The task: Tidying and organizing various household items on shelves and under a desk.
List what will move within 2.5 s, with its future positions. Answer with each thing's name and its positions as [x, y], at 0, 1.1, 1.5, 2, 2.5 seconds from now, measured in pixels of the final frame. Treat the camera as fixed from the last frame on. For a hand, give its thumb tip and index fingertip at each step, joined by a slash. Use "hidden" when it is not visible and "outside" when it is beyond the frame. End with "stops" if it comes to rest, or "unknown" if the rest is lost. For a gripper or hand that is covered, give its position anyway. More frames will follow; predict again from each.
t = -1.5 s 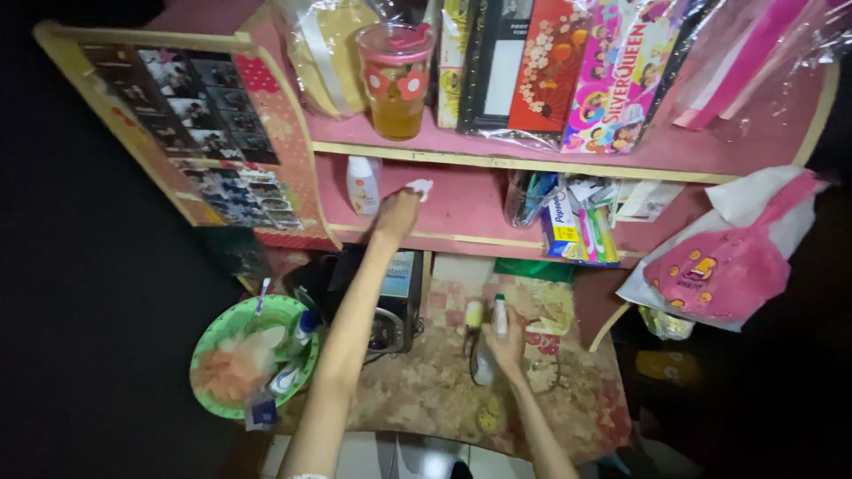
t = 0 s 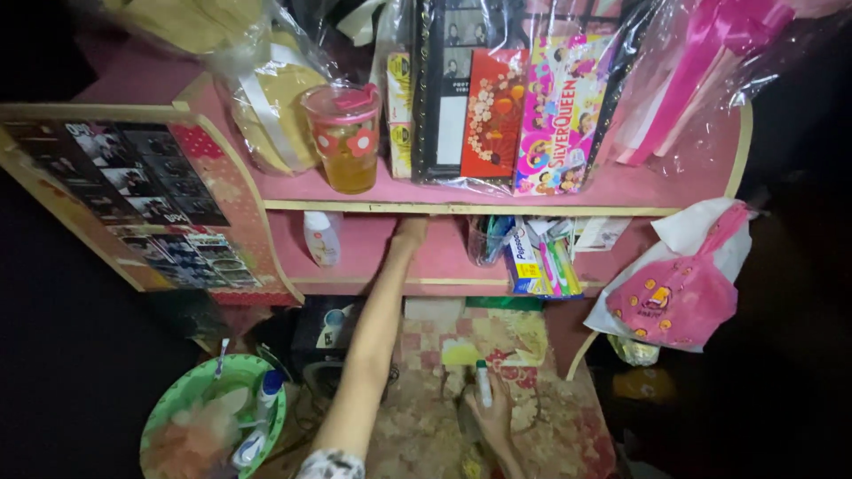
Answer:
white tissue: hidden [447, 296] [443, 302] [369, 301] [350, 387]
clear spray bottle with white and green nozzle: [481, 397] [485, 415] [483, 421] [456, 434] [456, 434]
left hand: [430, 198]/[432, 188] [448, 309]/[454, 299] [431, 315]/[440, 301] [357, 315]/[363, 301] [354, 403]/[354, 392]
right hand: [468, 394]/[481, 374] [470, 407]/[485, 395] [472, 415]/[488, 395] [499, 451]/[502, 392] [359, 398]/[353, 383]

